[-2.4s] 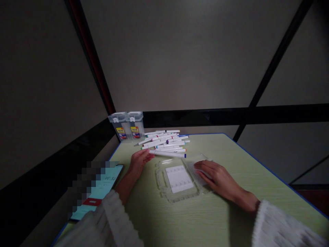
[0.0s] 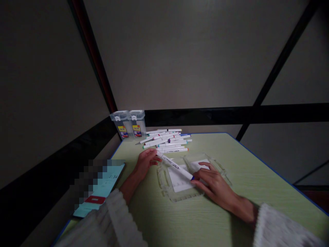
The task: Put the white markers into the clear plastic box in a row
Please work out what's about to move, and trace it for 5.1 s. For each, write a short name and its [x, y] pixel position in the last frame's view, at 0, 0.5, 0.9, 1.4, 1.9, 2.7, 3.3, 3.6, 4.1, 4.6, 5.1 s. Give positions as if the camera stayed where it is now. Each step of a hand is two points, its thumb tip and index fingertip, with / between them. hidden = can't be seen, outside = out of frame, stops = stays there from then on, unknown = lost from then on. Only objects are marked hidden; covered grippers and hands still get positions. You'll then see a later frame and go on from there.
white marker with blue ends: [175, 166] [174, 170] [172, 173] [171, 177] stops
left hand: [159, 151]/[158, 152] [159, 152]/[157, 152] [161, 152]/[158, 154] [164, 157]/[164, 154] [168, 160]/[167, 157] [168, 162]/[167, 160] stops
right hand: [193, 182]/[194, 184] [193, 189]/[190, 187] [187, 198]/[179, 187] [180, 203]/[177, 195] [180, 204]/[177, 197] [180, 205]/[176, 197] [180, 205]/[176, 198] [180, 205]/[177, 199] [180, 206]/[177, 200] [179, 205]/[175, 198] [179, 205]/[175, 196]

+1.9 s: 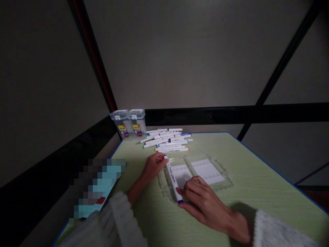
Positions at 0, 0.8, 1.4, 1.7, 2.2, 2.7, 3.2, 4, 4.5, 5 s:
white marker with blue ends: [173, 178] [173, 179] [173, 179] [173, 179] [173, 180] [172, 179] [172, 179] [172, 179] [175, 164] [178, 160]
left hand: [168, 160]/[167, 157] [168, 162]/[167, 160] [168, 162]/[167, 160] [169, 162]/[166, 160] [169, 162]/[165, 160] [168, 161]/[165, 160] [168, 161]/[165, 160] [166, 160]/[164, 157] [159, 150]/[156, 151] [159, 151]/[158, 152]
right hand: [180, 205]/[177, 197] [180, 206]/[177, 198] [181, 206]/[177, 199] [180, 206]/[177, 200] [180, 206]/[177, 201] [180, 206]/[176, 199] [180, 205]/[176, 197] [181, 204]/[178, 197] [193, 182]/[187, 177] [197, 174]/[193, 170]

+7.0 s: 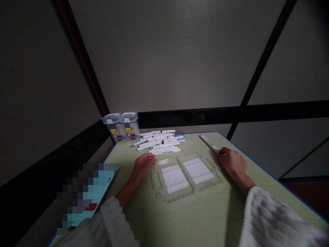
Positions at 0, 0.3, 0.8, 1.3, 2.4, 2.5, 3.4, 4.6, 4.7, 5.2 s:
left hand: [156, 158]/[155, 157] [156, 158]/[155, 158] [156, 159]/[155, 158] [156, 158]/[155, 158] [156, 159]/[155, 159] [156, 160]/[155, 159] [149, 156]/[149, 155] [153, 161]/[155, 157] [153, 162]/[155, 158] [152, 159]/[154, 156]
right hand: [219, 154]/[220, 153] [220, 155]/[219, 154] [220, 156]/[219, 154] [220, 156]/[218, 153] [222, 154]/[219, 152] [222, 154]/[219, 152] [211, 153]/[209, 153] [193, 168]/[191, 171] stops

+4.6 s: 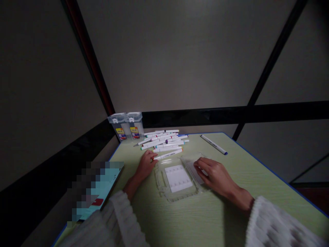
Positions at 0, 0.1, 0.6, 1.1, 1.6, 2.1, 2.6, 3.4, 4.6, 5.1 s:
white marker with orange ends: [168, 154] [168, 154] [169, 155] [170, 152] [176, 160] [168, 170] [167, 176] [169, 181] stops
left hand: [156, 160]/[159, 156] [156, 161]/[159, 157] [156, 158]/[158, 155] [157, 156]/[157, 153] [161, 157]/[160, 155] [159, 154]/[157, 154] [161, 156]/[161, 156] [163, 161]/[163, 161] stops
right hand: [198, 168]/[195, 171] [197, 168]/[195, 171] [197, 169]/[195, 172] [198, 167]/[194, 168] [200, 168]/[191, 162] [184, 197]/[178, 192] [177, 205]/[176, 201] [177, 207]/[174, 199] [176, 208]/[173, 202] [176, 208]/[173, 202]

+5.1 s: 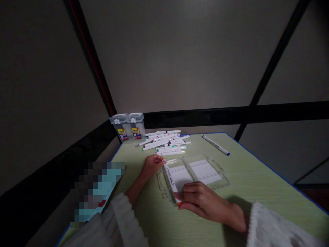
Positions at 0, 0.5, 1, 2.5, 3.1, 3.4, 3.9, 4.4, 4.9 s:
white marker with orange ends: [172, 182] [172, 182] [172, 183] [171, 175] [173, 165] [176, 162] [178, 161] [194, 149] [203, 144]
left hand: [167, 162]/[165, 161] [167, 162]/[165, 162] [167, 162]/[164, 161] [159, 154]/[160, 156] [156, 153]/[156, 155] [157, 154]/[156, 155] [159, 155]/[158, 154] [159, 155]/[159, 155] [160, 156]/[160, 156]
right hand: [179, 209]/[175, 203] [179, 208]/[177, 205] [179, 209]/[176, 204] [184, 198]/[178, 193] [192, 181]/[185, 179] [195, 173]/[190, 172] [196, 168]/[191, 166] [207, 157]/[205, 157] [215, 154]/[214, 153]

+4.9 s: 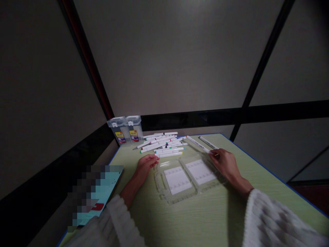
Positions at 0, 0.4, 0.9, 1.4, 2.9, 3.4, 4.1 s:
white marker with orange ends: [199, 145] [203, 145] [207, 147] [206, 147] [210, 146] stops
right hand: [211, 154]/[210, 154] [215, 154]/[213, 154] [218, 156]/[217, 155] [219, 156]/[217, 156] [221, 155]/[219, 154] stops

